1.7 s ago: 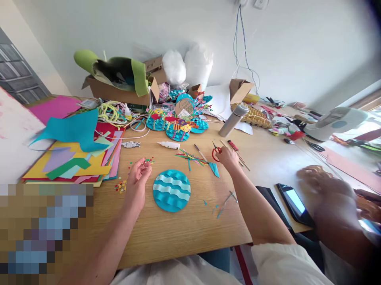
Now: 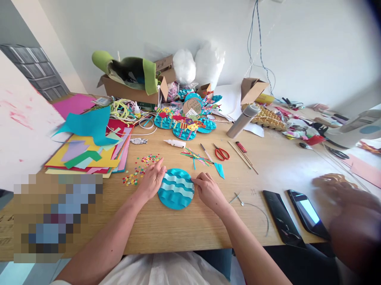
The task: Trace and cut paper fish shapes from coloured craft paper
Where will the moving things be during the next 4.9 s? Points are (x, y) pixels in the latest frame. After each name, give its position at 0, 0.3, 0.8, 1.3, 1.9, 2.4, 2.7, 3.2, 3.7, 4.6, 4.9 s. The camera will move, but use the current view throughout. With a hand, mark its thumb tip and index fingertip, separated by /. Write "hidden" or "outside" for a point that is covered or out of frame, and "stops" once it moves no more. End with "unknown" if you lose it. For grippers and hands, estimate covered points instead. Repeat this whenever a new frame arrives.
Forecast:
white glue bottle: (176, 143) (176, 143) (175, 141) (210, 142) stops
left hand: (164, 166)/(165, 159) (163, 166)/(163, 159) (158, 163)/(159, 156) (158, 164)/(159, 156) (157, 162)/(156, 157) (157, 161)/(158, 161) (157, 161)/(158, 161) (162, 174)/(164, 166) (156, 174)/(161, 166) (162, 173)/(163, 168) (163, 175)/(165, 168)
right hand: (199, 185)/(189, 184) (193, 160)/(187, 160) (179, 145)/(178, 142) (211, 143)/(211, 143) (203, 181)/(197, 178) (200, 187)/(195, 185) (202, 185)/(198, 184) (201, 195)/(193, 190) (203, 197)/(196, 191) (206, 195)/(199, 188) (203, 200)/(195, 190)

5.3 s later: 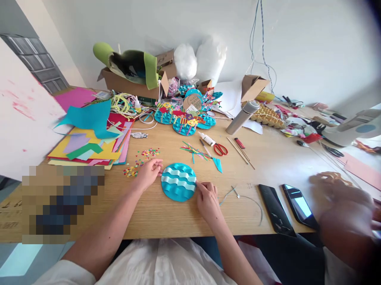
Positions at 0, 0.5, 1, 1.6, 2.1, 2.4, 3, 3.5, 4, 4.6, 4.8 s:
teal disc with wavy ribbon stripes: (179, 182) (180, 184) (184, 183) (185, 175) (185, 171) (183, 168) (182, 164) (185, 162) (184, 162) (175, 149) (175, 150)
left hand: (161, 167)/(163, 162) (167, 172)/(166, 164) (168, 171)/(166, 161) (170, 167)/(170, 168) (170, 166)/(169, 172) (169, 166)/(167, 171) (168, 164)/(167, 167) (171, 168)/(172, 166) (173, 171)/(173, 166) (164, 161)/(162, 159) (163, 161)/(162, 159)
right hand: (201, 192)/(193, 182) (201, 191)/(194, 182) (204, 175)/(201, 187) (208, 170)/(202, 179) (205, 170)/(202, 183) (205, 170)/(199, 181) (197, 173)/(192, 187) (200, 172)/(195, 185) (200, 173)/(194, 185) (200, 170)/(190, 169) (198, 169)/(188, 167)

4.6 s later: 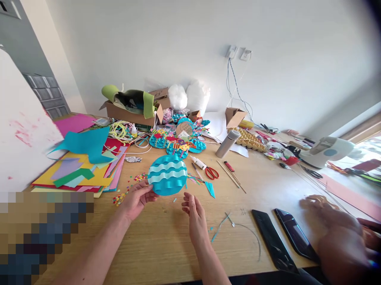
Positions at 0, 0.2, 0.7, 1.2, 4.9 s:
teal disc with wavy ribbon stripes: (167, 175) (168, 176) (171, 180) (165, 174) (172, 184)
white glue bottle: (199, 163) (199, 163) (199, 163) (197, 160) (197, 212)
right hand: (192, 196)/(183, 194) (190, 194)/(180, 193) (191, 188)/(184, 190) (199, 163)/(199, 163) (196, 151)/(197, 151)

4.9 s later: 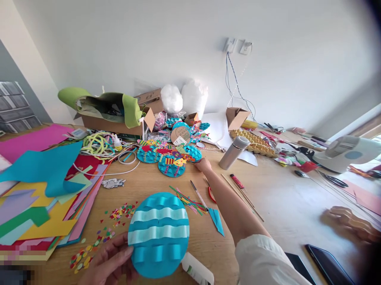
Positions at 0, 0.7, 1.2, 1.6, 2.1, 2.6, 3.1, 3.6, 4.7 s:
teal disc with wavy ribbon stripes: (158, 234) (159, 234) (159, 234) (159, 233) (157, 238) (153, 239) (154, 256) (136, 280) (123, 238)
thin wooden skewer: hidden hidden hidden hidden hidden (198, 168) (203, 177) (145, 177) hidden
right hand: (194, 163)/(196, 162) (187, 163)/(189, 162) (187, 164)/(186, 163) (185, 166)/(186, 163) unknown

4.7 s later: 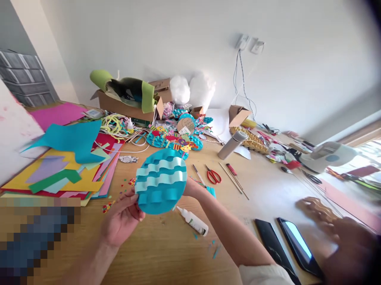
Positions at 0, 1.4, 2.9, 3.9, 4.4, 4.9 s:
teal disc with wavy ribbon stripes: (161, 181) (189, 176) (154, 159) stops
left hand: (141, 196)/(140, 193) (156, 195)/(154, 187) (156, 197)/(156, 193) (155, 196)/(154, 190) (154, 196)/(153, 191) (156, 199)/(156, 193)
right hand: (166, 184)/(167, 188) (204, 186)/(203, 184) (200, 170)/(197, 166) (202, 172)/(201, 174) (208, 183)/(208, 181) (196, 227)/(195, 217)

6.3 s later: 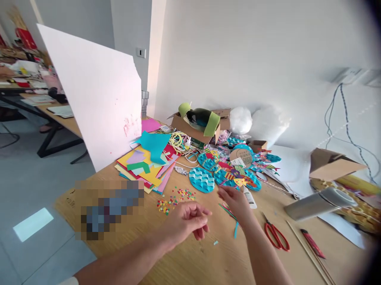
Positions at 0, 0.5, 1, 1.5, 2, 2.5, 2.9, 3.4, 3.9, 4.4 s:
teal paper sheet: (154, 145) (151, 143) (174, 131) (177, 137) (160, 113) (161, 137) (159, 140) (162, 147) (161, 124) (160, 136)
left hand: (212, 219)/(211, 217) (145, 212)/(152, 208) (154, 155)/(153, 136) (182, 136)/(181, 132) (156, 125)/(154, 123) (151, 130)/(157, 119) (146, 139)/(153, 127) (161, 155)/(164, 142) (153, 132)/(152, 127) (155, 151)/(159, 141)
right hand: (219, 188)/(216, 189) (156, 133)/(157, 133) (189, 119)/(191, 121) (189, 116)/(188, 119) (210, 149)/(207, 151) (207, 179)/(204, 183) (212, 193)/(207, 198) (211, 173)/(206, 176) (211, 173)/(206, 176) (203, 177)/(199, 178)

